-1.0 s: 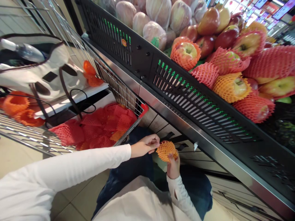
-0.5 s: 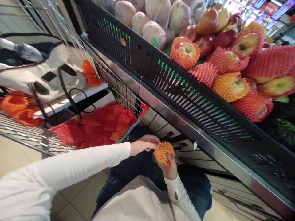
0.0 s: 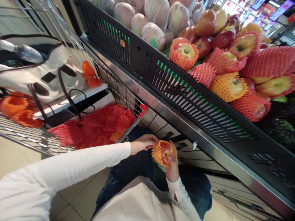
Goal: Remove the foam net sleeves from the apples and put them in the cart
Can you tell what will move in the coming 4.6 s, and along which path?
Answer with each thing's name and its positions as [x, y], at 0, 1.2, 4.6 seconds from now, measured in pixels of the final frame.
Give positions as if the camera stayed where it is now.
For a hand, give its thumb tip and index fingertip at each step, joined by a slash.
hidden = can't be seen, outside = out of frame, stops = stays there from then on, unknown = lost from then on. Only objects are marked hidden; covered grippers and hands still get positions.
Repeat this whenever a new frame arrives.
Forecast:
red apple in orange foam net: [163, 153] [160, 148] [204, 48]
left hand: [159, 144]/[157, 143] [157, 160]/[161, 138] unknown
right hand: [169, 155]/[170, 142] [166, 162]/[171, 140] [204, 27]/[197, 38]

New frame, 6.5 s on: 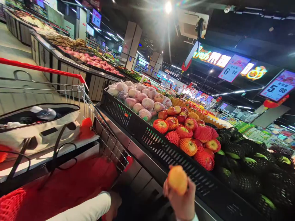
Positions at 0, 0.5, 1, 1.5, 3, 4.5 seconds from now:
yellow-red apple: [177, 180] outside outside outside outside [141, 215]
red foam net sleeve: hidden outside outside [141, 218] outside [141, 213]
left hand: outside outside [142, 220]/outside [144, 208]/[141, 210] outside [143, 198]/[144, 205]
right hand: [187, 176]/[172, 171] outside outside outside outside outside/[154, 207]

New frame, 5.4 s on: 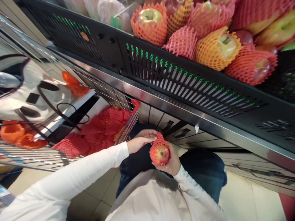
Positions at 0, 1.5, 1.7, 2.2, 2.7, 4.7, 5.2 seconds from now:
yellow-red apple: [160, 153] hidden hidden outside outside outside outside
red foam net sleeve: [159, 150] hidden hidden outside outside outside outside

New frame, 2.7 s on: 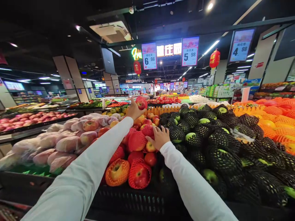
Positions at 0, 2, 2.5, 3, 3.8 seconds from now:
yellow-red apple: [141, 103] [144, 120] stops
red foam net sleeve: [141, 102] [144, 119] stops
red foam net sleeve: [151, 146] [151, 146] [151, 146] [151, 146] [144, 145]
right hand: [145, 136]/[153, 126] [148, 138]/[152, 127] [148, 138]/[152, 127] [148, 138]/[153, 126] [141, 142]/[140, 127]

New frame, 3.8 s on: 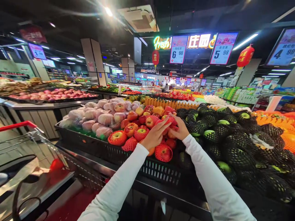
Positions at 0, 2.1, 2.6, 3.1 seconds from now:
red foam net sleeve: [174, 130] hidden [178, 139] [193, 120]
left hand: [162, 134]/[173, 123] [164, 132]/[161, 121] [170, 134]/[175, 124] [178, 139]/[178, 127]

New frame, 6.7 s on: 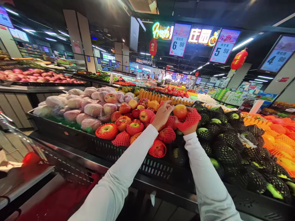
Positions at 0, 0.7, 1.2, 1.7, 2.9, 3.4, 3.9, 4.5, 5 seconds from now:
red foam net sleeve: [189, 120] [181, 124] [175, 119] [174, 118] [176, 118] [175, 116] [172, 119] [177, 118] [172, 114]
small red-orange apple: [180, 112] [174, 118] [173, 119] [174, 117] [176, 118] [176, 116] [174, 120] [176, 119] [172, 115]
left hand: [172, 109]/[174, 105] [176, 114]/[173, 114] [168, 111]/[168, 112] [164, 108]/[170, 109] [169, 111]/[173, 111] [171, 113]/[172, 111] [168, 112]/[170, 112] [171, 114]/[172, 110] [178, 118]/[168, 106]
right hand: [174, 117]/[183, 109] [168, 123]/[176, 109] [168, 122]/[170, 118] [186, 110]/[180, 111] [185, 113]/[181, 111] [170, 125]/[176, 111] [168, 131]/[172, 112] [177, 118]/[176, 113] [180, 114]/[181, 112]

